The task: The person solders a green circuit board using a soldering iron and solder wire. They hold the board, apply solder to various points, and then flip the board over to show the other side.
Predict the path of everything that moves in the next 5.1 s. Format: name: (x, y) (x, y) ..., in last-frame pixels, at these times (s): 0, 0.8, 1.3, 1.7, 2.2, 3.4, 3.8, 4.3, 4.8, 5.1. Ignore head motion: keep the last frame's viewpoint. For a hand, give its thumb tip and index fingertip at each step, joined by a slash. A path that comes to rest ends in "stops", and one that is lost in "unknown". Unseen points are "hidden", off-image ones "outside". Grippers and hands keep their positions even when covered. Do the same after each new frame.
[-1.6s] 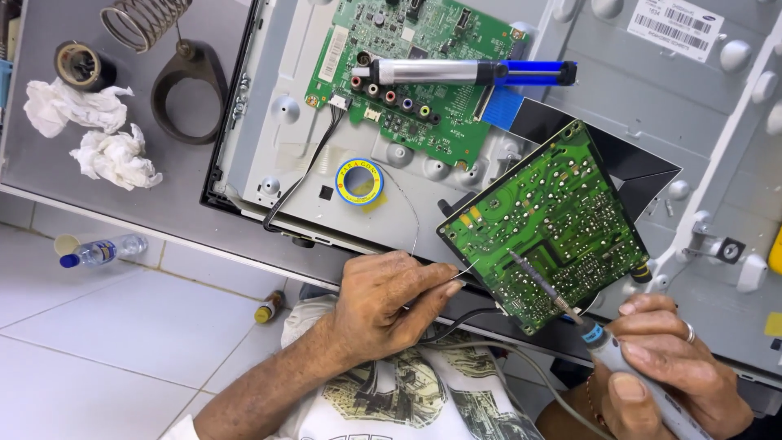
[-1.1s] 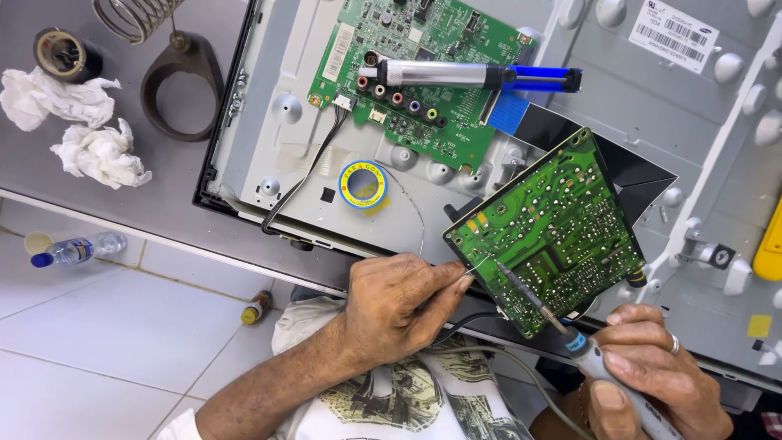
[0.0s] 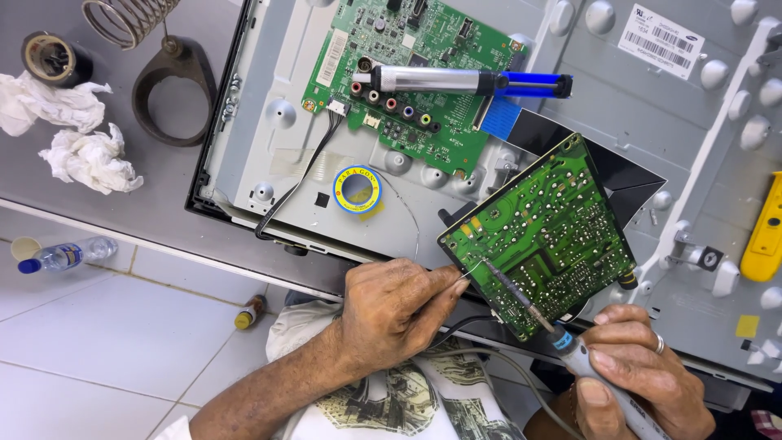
grey soldering iron: (566, 345) (565, 342) (565, 342) (562, 342) (559, 340) (558, 347) (561, 352) (587, 348) (600, 341) (600, 342)
thin solder wire: (417, 241) (417, 240) (417, 240) (418, 240) (417, 240) (416, 238) (418, 237) (419, 232) (422, 225) (422, 225)
left hand: (460, 282)/(458, 279) (463, 280)/(457, 281) (463, 281)/(456, 281) (463, 281)/(457, 282) (462, 280)/(456, 281) (453, 289)/(448, 287) (450, 288)/(446, 284) (459, 300)/(425, 306) (446, 283)/(472, 275) (451, 274)/(473, 280)
right hand: (586, 372)/(595, 360) (587, 371)/(593, 359) (587, 376)/(599, 359) (585, 374)/(591, 359) (584, 373)/(593, 358) (583, 377)/(589, 366) (588, 379)/(591, 368) (611, 369)/(620, 363) (633, 380)/(635, 351) (633, 377)/(636, 351)

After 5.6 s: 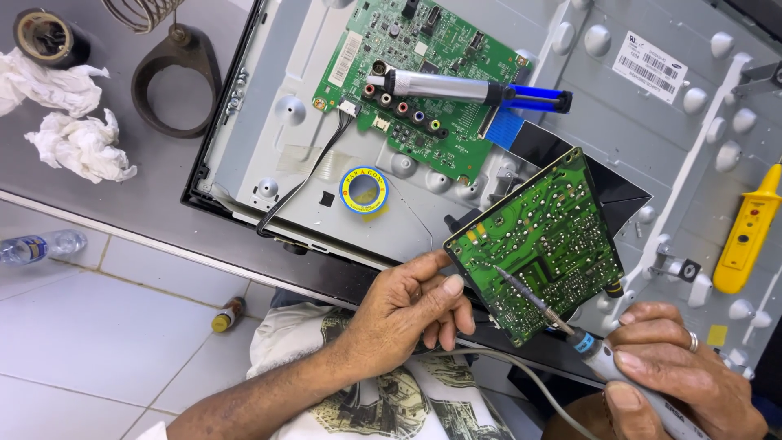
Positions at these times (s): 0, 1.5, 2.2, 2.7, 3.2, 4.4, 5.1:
grey soldering iron: (585, 343) (568, 345) stops
right hand: (614, 369)/(618, 353) (580, 379)/(595, 357) (581, 378)/(594, 363) (578, 383)/(592, 368) (581, 377)/(595, 367) (582, 376)/(597, 366) (587, 377)/(599, 370)

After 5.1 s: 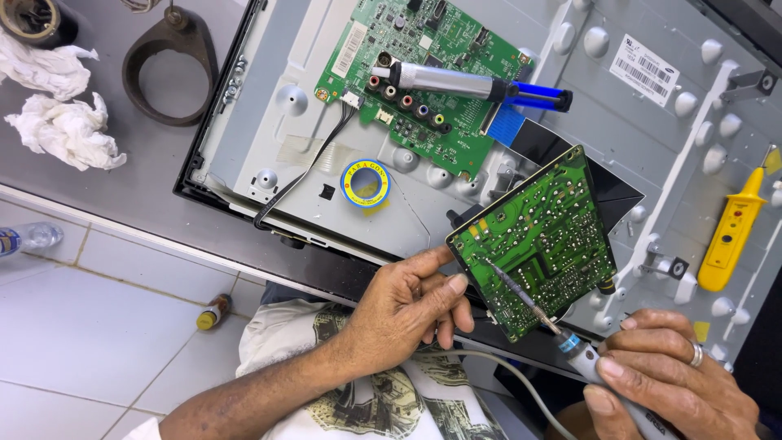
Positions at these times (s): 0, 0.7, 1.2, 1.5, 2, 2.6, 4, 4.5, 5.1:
grey soldering iron: (571, 345) (570, 343) (570, 343) (567, 346) (567, 342) (565, 342) (566, 340) (593, 349) (580, 335)
left hand: (465, 281)/(476, 280) (466, 281)/(483, 268) (467, 281)/(481, 275) (465, 281)/(483, 272) (464, 283)/(485, 266) (466, 285)/(484, 263) (466, 284)/(486, 265) (469, 285)/(483, 272) (474, 289)/(489, 257)
right hand: (589, 372)/(601, 365) (588, 372)/(600, 363) (588, 372)/(600, 363) (584, 376)/(596, 364) (582, 371)/(598, 360) (578, 372)/(596, 362) (581, 372)/(597, 360) (620, 374)/(626, 363) (601, 368)/(609, 354)

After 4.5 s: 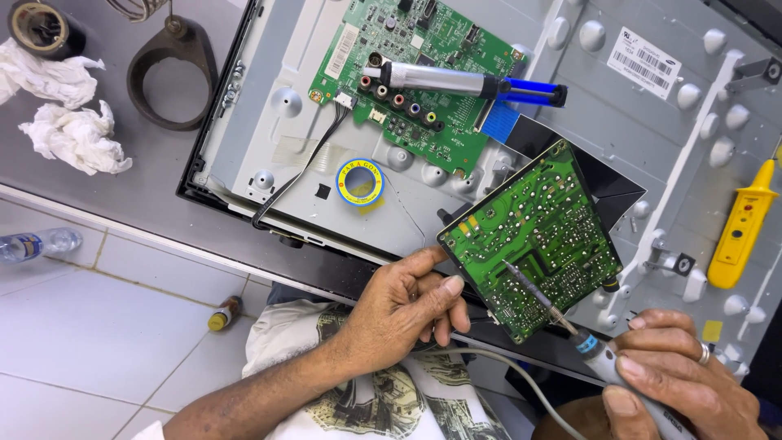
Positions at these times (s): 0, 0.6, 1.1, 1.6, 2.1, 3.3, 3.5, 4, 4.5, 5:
grey soldering iron: (588, 346) (575, 332) (580, 336) (587, 338) (579, 337) (582, 332) (578, 330) (574, 326) stops
thin solder wire: (418, 227) (418, 227) (418, 227) (411, 230) (422, 214) (423, 204) stops
left hand: (461, 282)/(477, 268) (466, 285)/(483, 254) (448, 319)/(459, 270) (429, 301)/(449, 260) (458, 268)/(475, 245) (476, 253)/(472, 252) (482, 254)/(477, 253) (477, 247)/(468, 248) stops
right hand: (615, 371)/(622, 360) (596, 365)/(604, 350) (600, 365)/(610, 355) (605, 370)/(617, 355) (599, 368)/(608, 351) (601, 359)/(612, 344) (595, 360)/(607, 344) (591, 356)/(600, 340) stops

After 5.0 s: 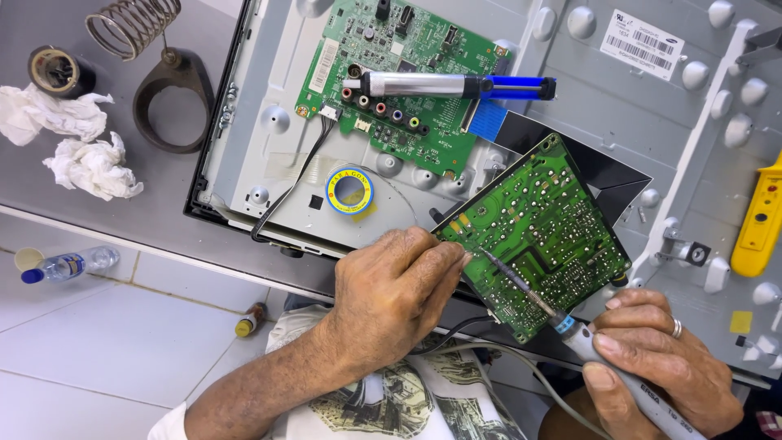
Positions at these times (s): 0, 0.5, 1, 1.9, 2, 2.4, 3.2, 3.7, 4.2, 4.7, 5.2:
grey soldering iron: (566, 325) (565, 326) (565, 327) (564, 325) (565, 327) (564, 328) (569, 320) (579, 319) (572, 320) (554, 334) (545, 341)
thin solder wire: (408, 207) (409, 207) (406, 227) stops
left hand: (462, 252)/(456, 251) (460, 254)/(453, 252) (424, 291)/(415, 282) (448, 289)/(445, 241) (448, 288)/(443, 230) (451, 290)/(453, 249) (450, 292)/(456, 267) (455, 294)/(456, 244) (453, 295)/(460, 242) (452, 298)/(445, 219) (448, 303)/(443, 226)
right hand: (584, 357)/(593, 338) (586, 358)/(593, 340) (584, 358)/(592, 343) (586, 356)/(591, 338) (584, 359)/(594, 343) (581, 356)/(593, 344) (594, 347)/(603, 328) (611, 354)/(615, 324) (597, 350)/(606, 331) (568, 367)/(582, 355) (556, 377)/(571, 368)

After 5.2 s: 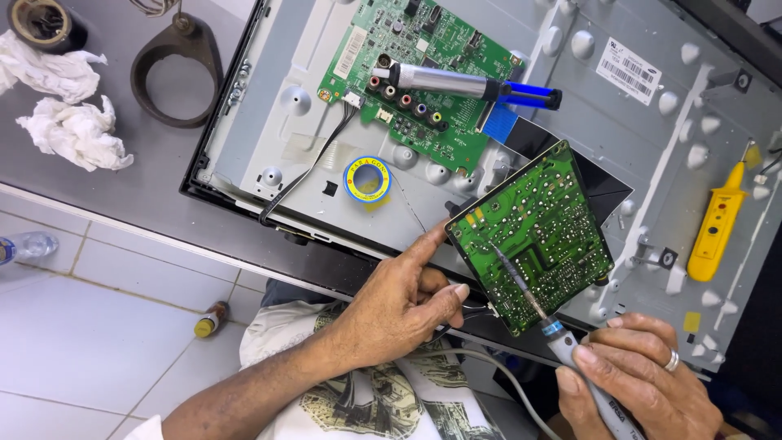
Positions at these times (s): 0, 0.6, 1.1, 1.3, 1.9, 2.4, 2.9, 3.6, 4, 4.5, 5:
grey soldering iron: (552, 329) (558, 322) (564, 317) stops
left hand: (465, 291)/(455, 219) (466, 289)/(457, 218) (468, 288)/(459, 218) (468, 287)/(458, 219) (468, 288)/(461, 231) (469, 289)/(461, 235) (468, 290)/(461, 237) (468, 290)/(456, 217) (468, 289)/(454, 221) (468, 290)/(460, 221) (467, 291)/(464, 226)
right hand: (562, 362)/(578, 352) (574, 349)/(582, 342) (586, 348)/(598, 333) stops

